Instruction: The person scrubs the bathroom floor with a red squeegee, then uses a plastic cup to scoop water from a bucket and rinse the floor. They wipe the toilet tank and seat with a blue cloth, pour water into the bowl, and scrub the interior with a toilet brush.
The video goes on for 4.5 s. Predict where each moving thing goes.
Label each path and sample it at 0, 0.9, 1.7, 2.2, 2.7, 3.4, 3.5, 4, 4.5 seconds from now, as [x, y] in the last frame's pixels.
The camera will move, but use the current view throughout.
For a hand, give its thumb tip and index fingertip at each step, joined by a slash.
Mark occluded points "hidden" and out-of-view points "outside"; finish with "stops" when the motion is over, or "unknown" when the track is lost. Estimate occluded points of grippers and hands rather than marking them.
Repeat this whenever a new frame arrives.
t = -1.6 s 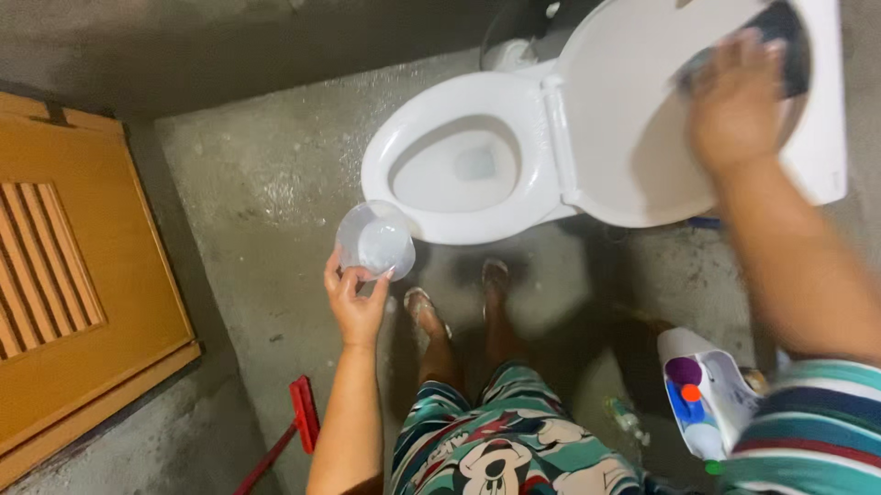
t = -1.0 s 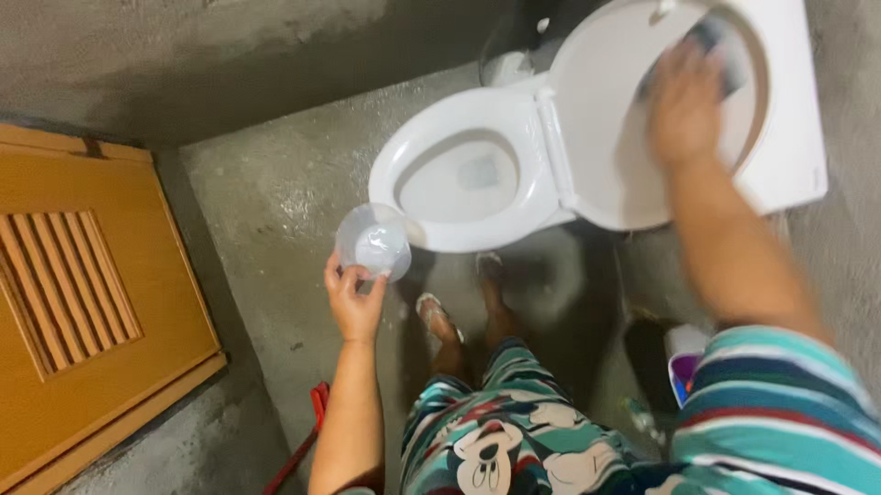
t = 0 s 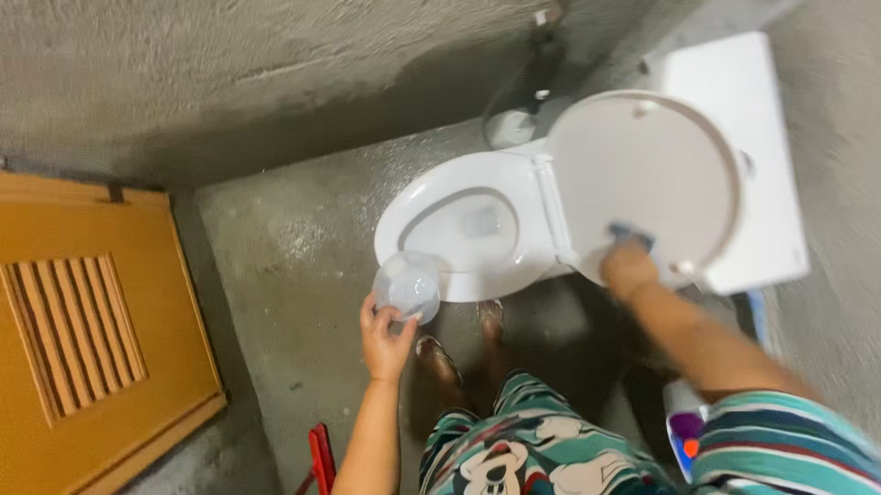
blue scouring cloth: [630, 237] [687, 129] [383, 210] [452, 198] [729, 192] [697, 205] [680, 222] [619, 222] [550, 147]
clear plastic cup: [407, 286] [390, 311] [306, 357] [318, 359] [382, 300] [404, 283] [401, 285] [392, 274] [382, 268]
white toilet seat: [464, 227] [464, 227] [484, 211] [498, 220] [629, 184] [627, 164] stops
left hand: [417, 318]/[399, 318] [400, 346]/[382, 346] [325, 384]/[306, 392] [335, 388]/[318, 395] [397, 333]/[376, 336] [413, 317]/[395, 318] [411, 317]/[392, 317] [405, 307]/[385, 308] [395, 297]/[379, 298]
right hand: [610, 242]/[616, 235] [655, 169]/[667, 178] [368, 242]/[370, 235] [445, 262]/[441, 245] [707, 232]/[694, 206] [693, 243]/[686, 228] [660, 258]/[644, 245] [612, 252]/[611, 249] [548, 152]/[553, 149]

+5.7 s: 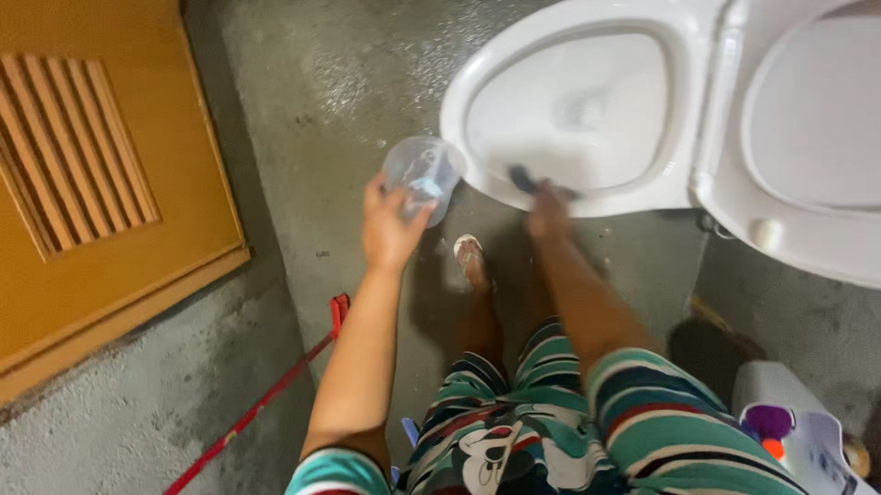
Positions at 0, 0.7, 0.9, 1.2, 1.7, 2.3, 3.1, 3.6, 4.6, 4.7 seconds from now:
blue scouring cloth: [537, 184] [448, 160] [509, 42] [660, 64] [654, 115] [564, 204] [648, 405] [834, 360] stops
clear plastic cup: [420, 179] [357, 227] [357, 238] [366, 235] [382, 233] [429, 240] [636, 484] outside outside outside
left hand: [430, 209]/[409, 198] [372, 261]/[350, 262] [371, 269]/[351, 269] [378, 267]/[359, 267] [393, 265]/[373, 266] [425, 280]/[405, 277] outside outside outside outside
right hand: [535, 198]/[537, 180] [461, 173]/[438, 162] [507, 48]/[501, 34] [642, 78]/[647, 67] [642, 142]/[649, 133] [556, 217]/[555, 217] [674, 476]/[686, 467] outside [595, 476]/[577, 459] [602, 458]/[589, 436]

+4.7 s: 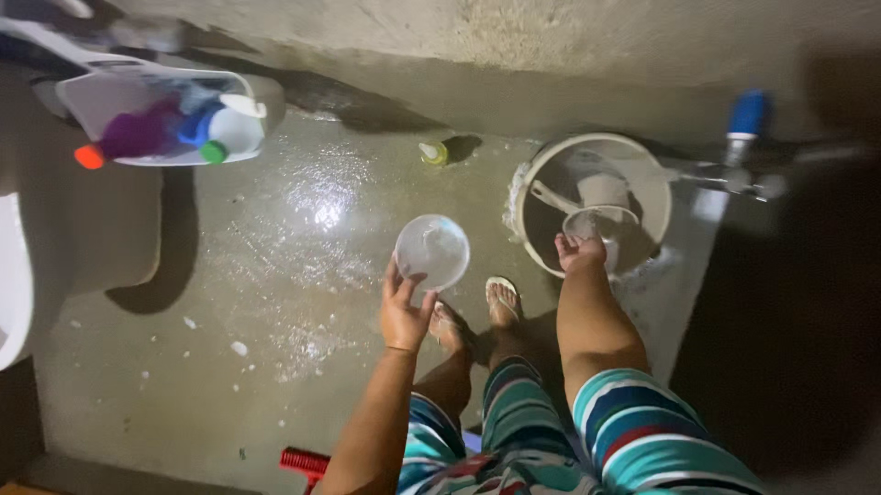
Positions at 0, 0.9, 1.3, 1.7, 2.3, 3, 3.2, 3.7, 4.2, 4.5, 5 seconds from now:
clear plastic cup: [431, 252] [457, 197] [423, 214] [373, 261] [267, 299] [217, 344] [162, 248] [136, 232] [311, 225] [336, 219] [332, 219]
beige water dipper with handle: [602, 220] [597, 178] [569, 183] [444, 276] outside [273, 394] [390, 380] [459, 329] [485, 183] [478, 159] [450, 160]
left hand: [434, 292]/[424, 276] [459, 229]/[451, 214] [429, 249]/[419, 239] [393, 298]/[373, 293] [292, 333]/[273, 339] [238, 365]/[219, 371] [189, 287]/[160, 279] [177, 258]/[137, 259] [320, 247]/[314, 249] [347, 240]/[339, 240] [346, 242]/[337, 243]
right hand: [595, 221]/[573, 226] [588, 210]/[597, 212] [584, 238]/[593, 245] [497, 279]/[495, 270] [259, 308]/[264, 298] [407, 335]/[419, 325] [471, 347]/[479, 334] [510, 321]/[518, 314] [524, 223]/[534, 215] [506, 197]/[514, 194] [497, 220]/[504, 219]

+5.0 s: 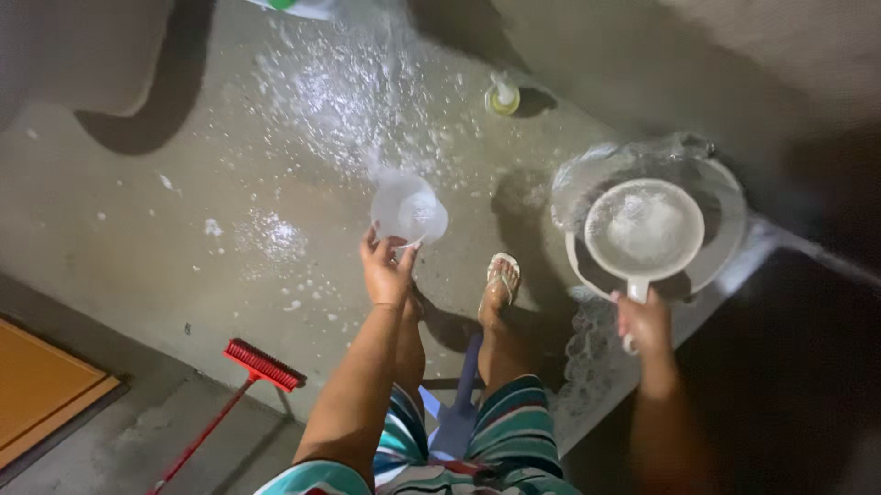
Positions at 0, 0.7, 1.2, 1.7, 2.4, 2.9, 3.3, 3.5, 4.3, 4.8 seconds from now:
clear plastic cup: [409, 210] [342, 312] [233, 323] [230, 302] [272, 203] [272, 271] [349, 327] [405, 295] [413, 282] [313, 327]
beige water dipper with handle: [643, 230] [255, 276] [142, 284] [204, 277] [474, 259] [571, 386] [653, 387] [621, 325] [567, 243] [512, 317]
left hand: [417, 248]/[404, 244] [369, 366]/[337, 322] [239, 356]/[210, 351] [241, 339]/[210, 340] [215, 185]/[202, 167] [166, 294]/[213, 258] [318, 341]/[312, 347] [390, 315]/[379, 319] [415, 305]/[405, 304] [327, 355]/[313, 353]
right hand: [616, 295]/[623, 297] [303, 412]/[313, 398] [246, 386]/[259, 360] [273, 386]/[286, 369] [487, 391]/[510, 380] [543, 471]/[563, 457] [623, 431]/[633, 431] [595, 362]/[620, 353] [564, 292]/[570, 285] [513, 395]/[524, 390]

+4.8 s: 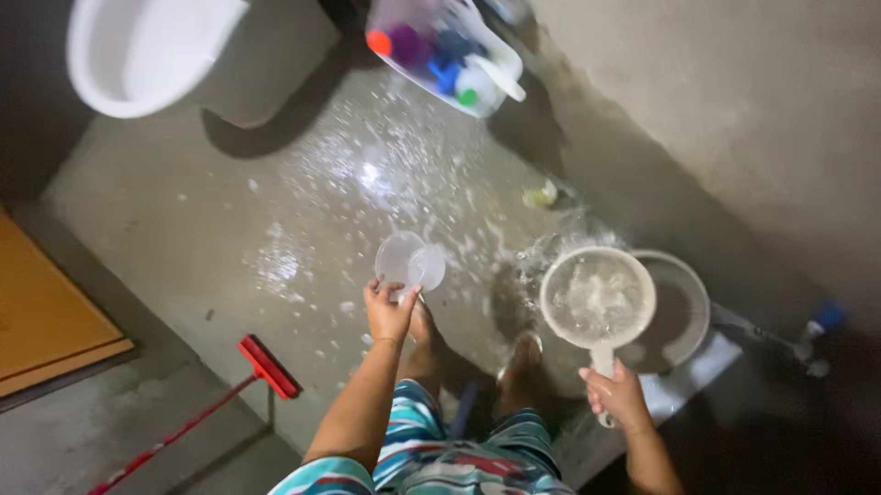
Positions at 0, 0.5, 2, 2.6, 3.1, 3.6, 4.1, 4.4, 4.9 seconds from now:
clear plastic cup: [410, 264] [277, 244] [222, 141] outside outside stops
beige water dipper with handle: [597, 297] [356, 72] outside [252, 24] [264, 93] [211, 168] [476, 262] [606, 290] [602, 293]
left hand: [418, 289]/[401, 287] [237, 267]/[225, 276] [143, 131]/[138, 144] outside [231, 70]/[234, 75] [296, 181]/[294, 169] [431, 264]/[433, 251] [454, 288]/[450, 279] [460, 294]/[457, 290]
right hand: [582, 371]/[592, 370] [382, 164]/[374, 157] outside [273, 107]/[277, 91] [289, 172]/[296, 151] [290, 260]/[277, 226] [480, 315]/[495, 304] [604, 327]/[616, 324] [580, 318]/[583, 319]

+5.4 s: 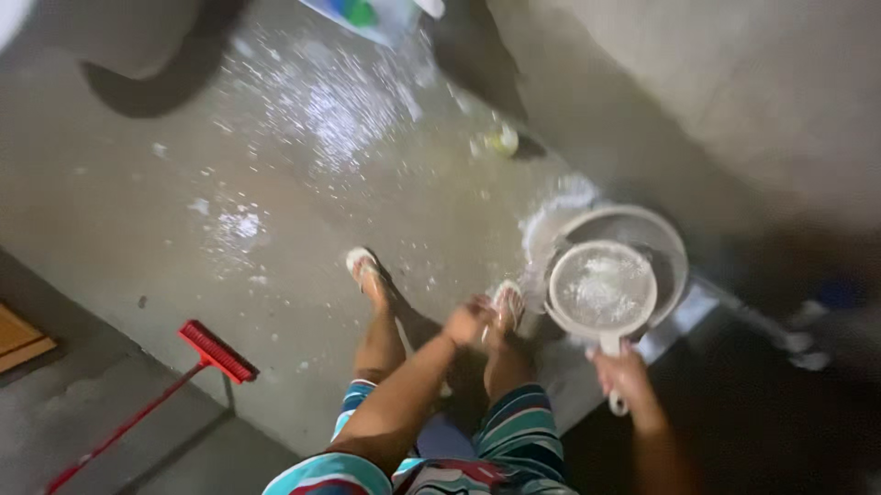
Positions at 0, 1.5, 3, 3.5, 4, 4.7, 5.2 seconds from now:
beige water dipper with handle: [602, 289] outside [88, 77] [60, 117] [61, 62] [26, 56] [22, 79]
toilet brush with black and white handle: hidden outside outside outside outside [206, 35] [151, 63]
left hand: [493, 316]/[493, 307] outside [71, 80]/[89, 90] [40, 120]/[45, 129] [43, 78]/[51, 88] [11, 71]/[11, 84] [9, 92]/[14, 103]
right hand: [588, 351]/[595, 352] [27, 151]/[32, 154] outside outside outside [200, 48]/[215, 52] [140, 92]/[166, 91]

